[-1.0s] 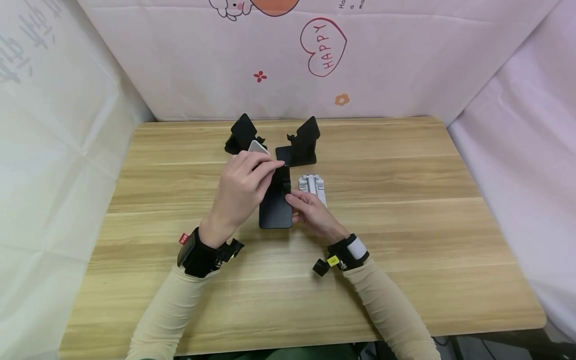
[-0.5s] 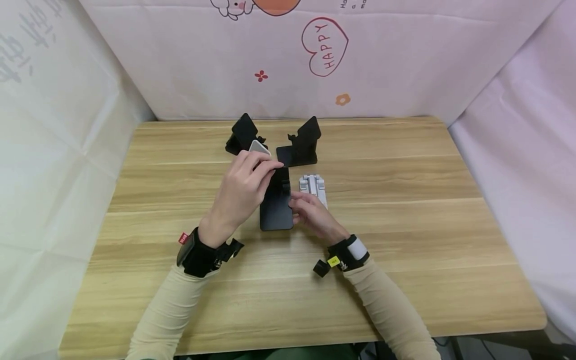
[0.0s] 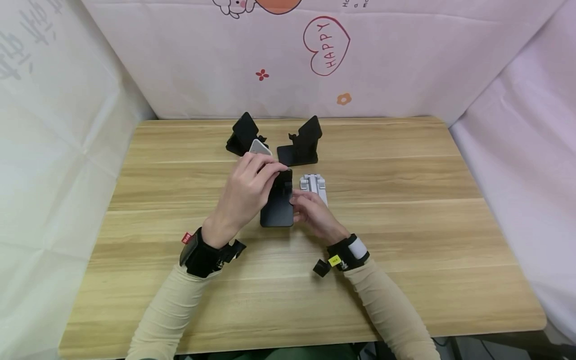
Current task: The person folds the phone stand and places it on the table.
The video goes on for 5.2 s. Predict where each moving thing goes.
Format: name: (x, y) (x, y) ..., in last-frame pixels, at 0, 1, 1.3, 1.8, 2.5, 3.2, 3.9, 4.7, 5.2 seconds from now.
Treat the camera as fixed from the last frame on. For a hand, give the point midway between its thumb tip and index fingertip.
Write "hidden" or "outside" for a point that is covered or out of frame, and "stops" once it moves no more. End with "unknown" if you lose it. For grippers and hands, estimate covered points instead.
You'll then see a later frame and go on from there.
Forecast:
black folding phone stand: (278, 198) (286, 196) (290, 193) (290, 190) (289, 186) (289, 185) (285, 189) stops
left hand: (286, 169) (293, 177) (295, 184) (297, 189) (297, 195) (300, 199) (278, 176) stops
right hand: (292, 198) (298, 191) (301, 188) stops

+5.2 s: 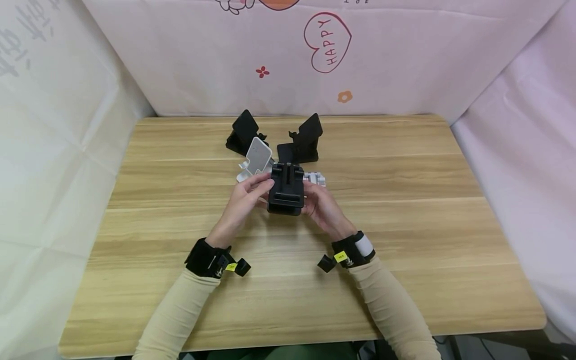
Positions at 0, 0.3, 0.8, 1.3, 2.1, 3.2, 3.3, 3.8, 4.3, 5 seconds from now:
black folding phone stand: (286, 189) (287, 189) (288, 190) (287, 191) (286, 190) (311, 184) (318, 184) (341, 187) (344, 189) (344, 190)
right hand: (303, 183) (303, 180) (303, 184) (301, 184) (301, 184) (328, 177) (335, 176) (357, 180) stops

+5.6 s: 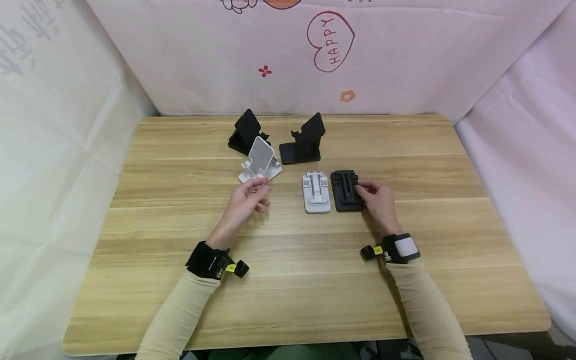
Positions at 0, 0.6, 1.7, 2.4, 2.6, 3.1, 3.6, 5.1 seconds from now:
white folding phone stand: (260, 162) (260, 162) (262, 165) (263, 166) (263, 167) (266, 170) (270, 172) (290, 180)
left hand: (274, 184) (269, 172) (263, 138) (268, 141) (266, 143) (265, 146) (268, 147) (285, 153)
right hand: (363, 185) (367, 187) (380, 176) (377, 178) (375, 178) (369, 174) (354, 175) (308, 185)

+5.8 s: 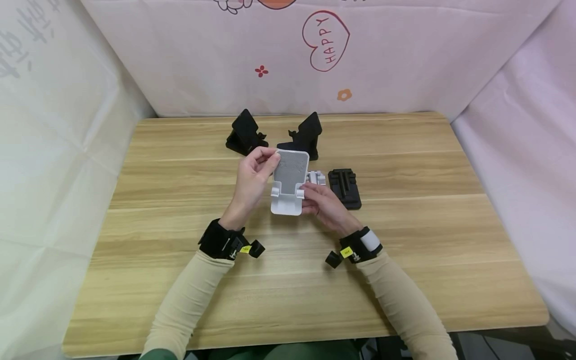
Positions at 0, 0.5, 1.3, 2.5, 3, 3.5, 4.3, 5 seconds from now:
white folding phone stand: (289, 182) (288, 187) (290, 186) (287, 189) (286, 192) stops
left hand: (284, 154) (295, 161) (296, 172) (294, 173) (293, 173) (291, 171) (291, 166) (294, 167)

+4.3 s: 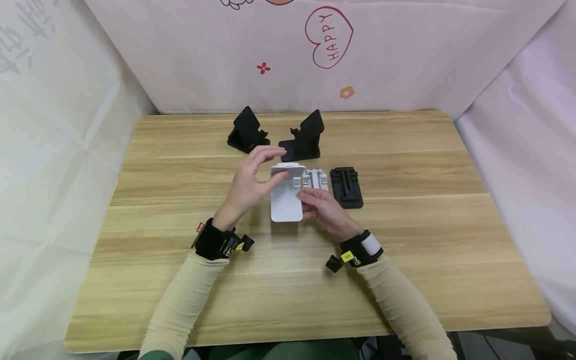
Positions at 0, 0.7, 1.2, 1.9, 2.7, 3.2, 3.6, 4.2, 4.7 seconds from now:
white folding phone stand: (286, 193) (287, 193) (286, 193) (288, 194) (295, 186) stops
left hand: (293, 164) (296, 165) (295, 167) (297, 173) (301, 187) (299, 193) (300, 196) (301, 195) (285, 175)
right hand: (301, 194) (300, 193) (302, 194) (302, 191) (309, 184) (310, 181) stops

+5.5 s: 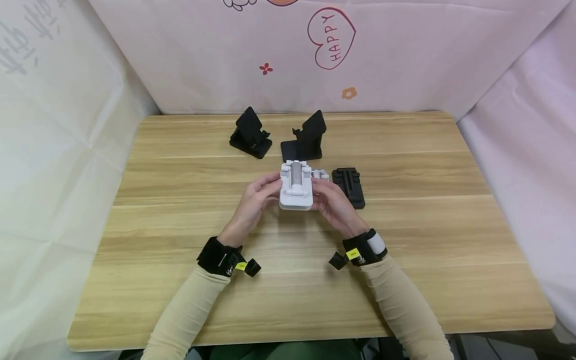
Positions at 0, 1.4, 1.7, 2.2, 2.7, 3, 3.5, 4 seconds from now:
white folding phone stand: (296, 185) (297, 187) (296, 187) (296, 187) (302, 188) (321, 183) (361, 182) (377, 184)
right hand: (313, 181) (312, 183) (311, 184) (311, 183) (317, 182) (335, 178) (375, 177) (389, 177)

